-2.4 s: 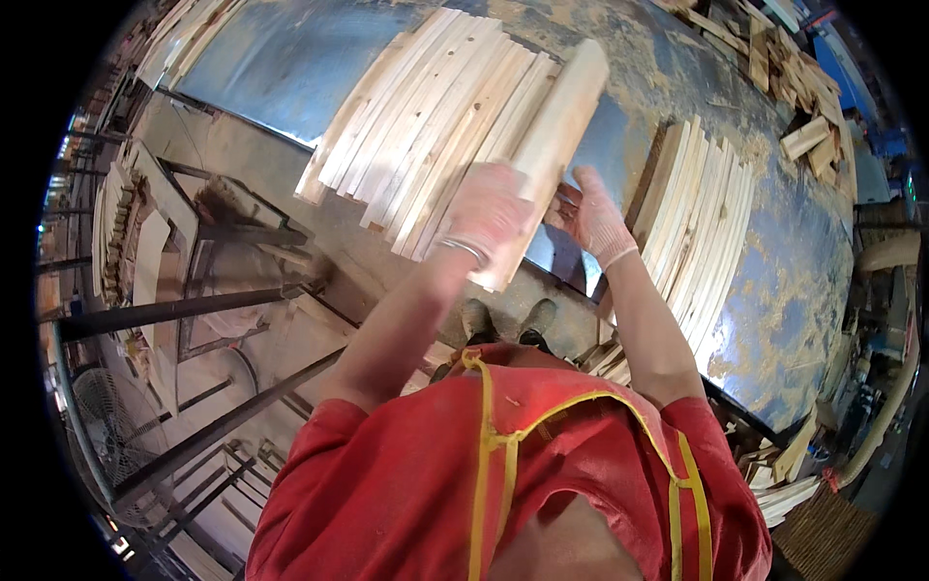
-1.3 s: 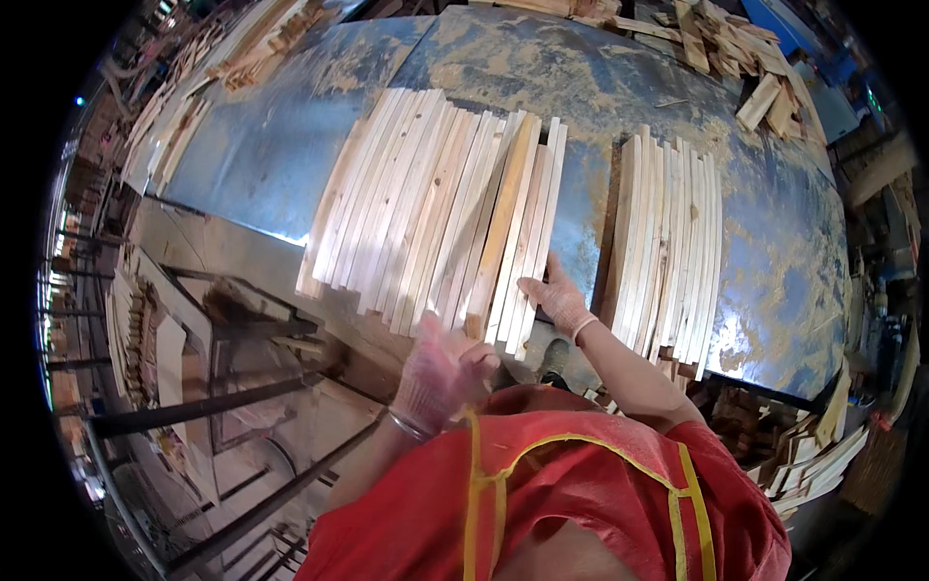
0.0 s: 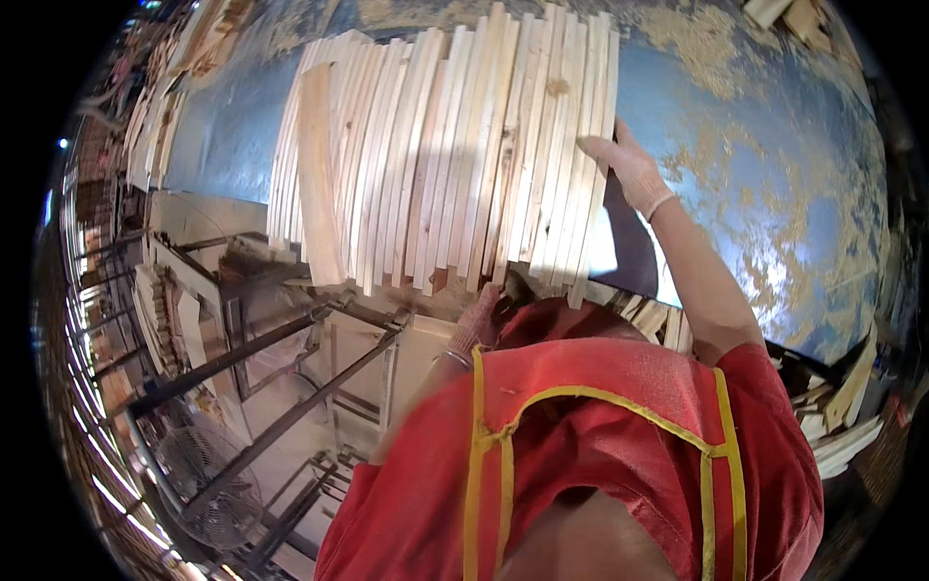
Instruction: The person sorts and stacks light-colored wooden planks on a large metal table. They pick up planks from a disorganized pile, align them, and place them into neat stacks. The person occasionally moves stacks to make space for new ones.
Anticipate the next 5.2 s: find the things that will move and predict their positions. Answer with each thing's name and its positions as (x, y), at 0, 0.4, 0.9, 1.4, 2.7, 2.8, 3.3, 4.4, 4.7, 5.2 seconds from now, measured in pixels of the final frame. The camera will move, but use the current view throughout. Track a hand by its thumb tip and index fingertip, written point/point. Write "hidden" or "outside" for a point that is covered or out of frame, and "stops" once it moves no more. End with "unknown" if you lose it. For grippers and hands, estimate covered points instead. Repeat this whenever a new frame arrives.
large stack of pale planks: (385, 163) (385, 163) (385, 163) (385, 163) (385, 163) (385, 163) (385, 163) (411, 148) (410, 142) (344, 128)
small stack of pale planks: (552, 153) (554, 147) (554, 150) (559, 153) (539, 128) (539, 128) (539, 128) (539, 147) (544, 145) (475, 123)
wide pale knotted plank: (491, 145) (493, 149) (466, 141) (374, 158) (360, 166) (360, 166) (360, 166) hidden hidden hidden
pale wooden plank: hidden hidden hidden hidden (570, 145) (570, 149) (403, 244) (404, 151) (414, 197) (367, 180)
left hand: (495, 285)/(510, 287) (488, 267)/(518, 270) (429, 168)/(492, 181) (377, 219)/(380, 205) (526, 289)/(540, 272) (537, 289)/(551, 266) (395, 255)/(384, 230) (393, 210)/(367, 207) (408, 218)/(380, 207) (354, 212)/(334, 188)
right hand: (582, 141)/(597, 119) (592, 153)/(603, 134) (593, 152)/(604, 137) (594, 162)/(619, 147) (590, 113)/(606, 103) (580, 99)/(584, 95) (522, 241)/(473, 178) (547, 204)/(579, 167) (553, 173)/(590, 148) (466, 151)/(525, 136)

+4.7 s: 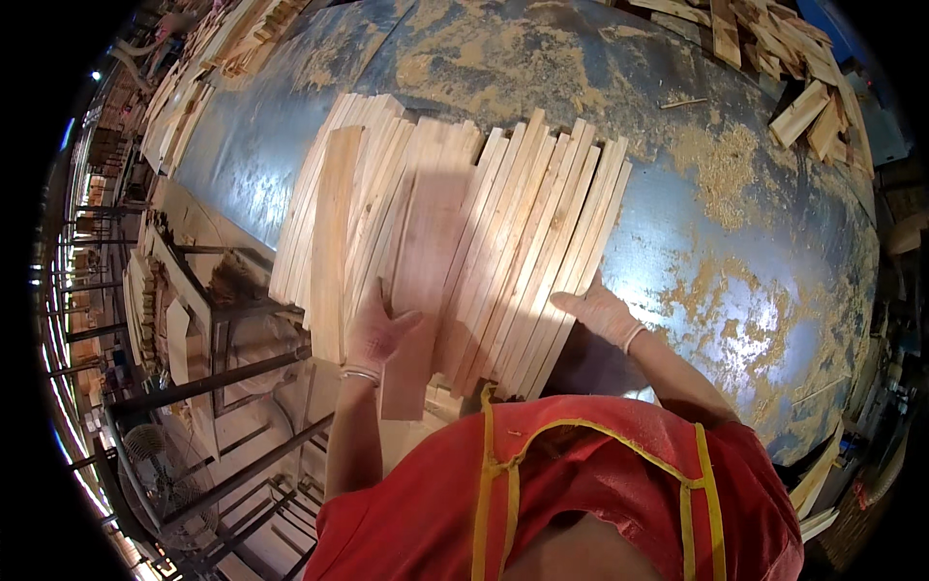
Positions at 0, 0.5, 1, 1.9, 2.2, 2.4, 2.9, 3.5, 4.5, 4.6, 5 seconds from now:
large stack of pale planks: (428, 250) (382, 221) (317, 166) (305, 190) stops
small stack of pale planks: (552, 261) (491, 228) (365, 173) hidden hidden hidden hidden hidden hidden hidden hidden
pale wooden plank: (421, 290) (380, 257) (289, 192) hidden hidden hidden hidden hidden hidden hidden hidden
bundle of loose planks: hidden hidden hidden (629, 435) (629, 435) (629, 435) (635, 403) (620, 398) (601, 433) (601, 453) (619, 505)
left hand: (413, 312)/(387, 291) (360, 287)/(343, 254) (281, 222)/(268, 198) (495, 392)/(510, 384) (501, 442)/(515, 437) (520, 433)/(532, 425) (574, 385)/(573, 373) (604, 366)/(602, 369) (563, 444)/(562, 441) (561, 461)/(561, 460) (586, 460)/(589, 455)
right hand: (555, 298)/(594, 268) (478, 262)/(535, 248) (339, 235)/(369, 220) (518, 500)/(516, 499) (545, 523)/(548, 527) (582, 507)/(590, 508) (644, 425)/(661, 423) (616, 416)/(628, 411) (606, 451)/(596, 442) (609, 468)/(599, 460) (590, 551)/(595, 540)

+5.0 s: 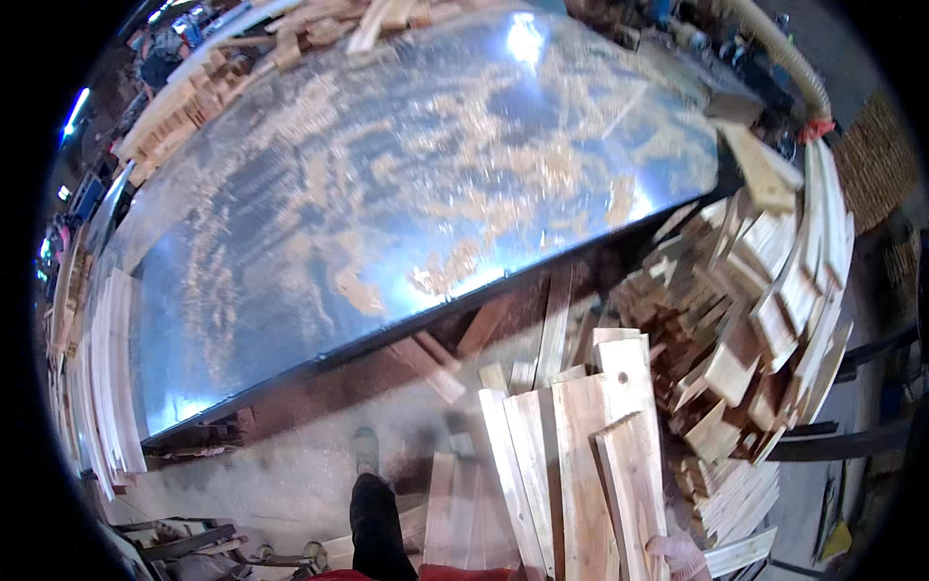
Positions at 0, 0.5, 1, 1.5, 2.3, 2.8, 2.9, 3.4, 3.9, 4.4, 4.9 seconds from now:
bundle of loose planks: (581, 472) (348, 340) (192, 189) (205, 180) stops
cream wooden plank: (511, 479) (325, 359) (178, 317) (124, 360) hidden hidden hidden hidden hidden hidden hidden
brown wooden plank: hidden hidden (163, 198) (166, 194) (170, 287) (134, 347) (131, 348) hidden hidden hidden hidden
light wooden plank: hidden hidden hidden (215, 151) (163, 174) (142, 272) (142, 278) (103, 348) (103, 348) (103, 348) hidden
short plank with dark knot: hidden hidden hidden hidden (139, 192) (139, 192) (139, 192) (145, 193) (149, 312) (134, 332) (119, 349)
long golden plank: hidden hidden hidden hidden (134, 170) (134, 170) (134, 170) (134, 170) (195, 166) (216, 179) (229, 172)
left hand: (484, 467)/(492, 460) (407, 446)/(431, 429) (178, 336)/(192, 326) (136, 416)/(120, 395) (171, 356)/(176, 349) (144, 442)/(134, 428) (140, 436)/(126, 418) (179, 416)/(164, 381) (159, 339)/(181, 335) (141, 412)/(127, 398) (158, 404)/(141, 375)
right hand: (648, 546)/(647, 525) (410, 327)/(450, 285) (239, 238)/(273, 185) (211, 234)/(221, 195) (173, 203)/(196, 207) (149, 312)/(168, 324) (147, 338)/(170, 325) (172, 206)/(186, 154) (203, 236)/(216, 185) (170, 427)/(185, 385) (253, 247)/(256, 199)

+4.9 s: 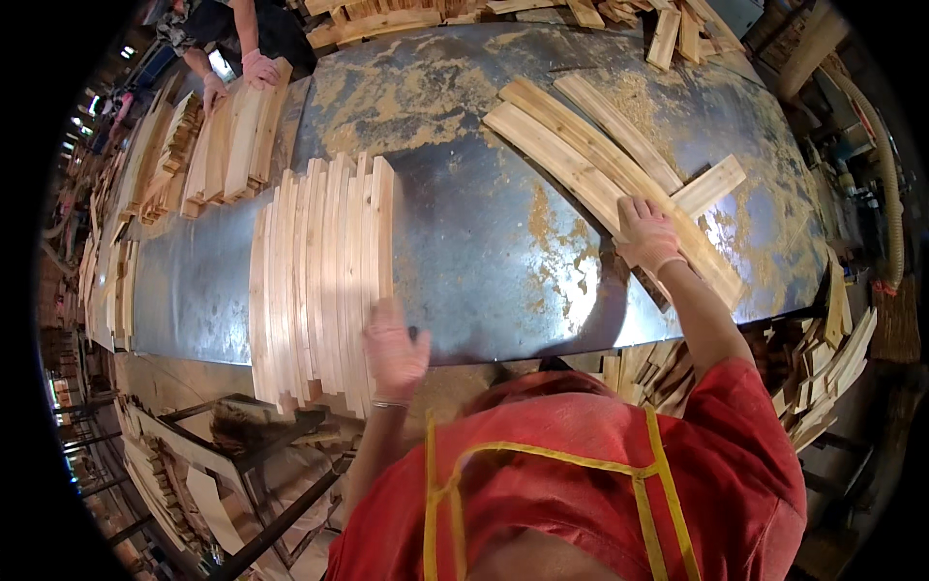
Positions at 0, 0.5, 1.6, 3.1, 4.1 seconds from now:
long golden plank: (631, 182) (608, 161) (352, 297) hidden hidden
broad pale plank: (566, 167) (566, 167) (566, 167) (584, 197) hidden
yellowish wooden plank: hidden hidden (674, 228) (674, 228) (680, 180)
left hand: (424, 333)/(398, 299) (533, 315)/(509, 283) (326, 331)/(391, 304) (387, 321)/(365, 288) (500, 313)/(478, 271)
right hand: (617, 243)/(621, 200) (625, 207)/(634, 163) (420, 348)/(410, 313) (585, 234)/(603, 204) (664, 192)/(700, 186)

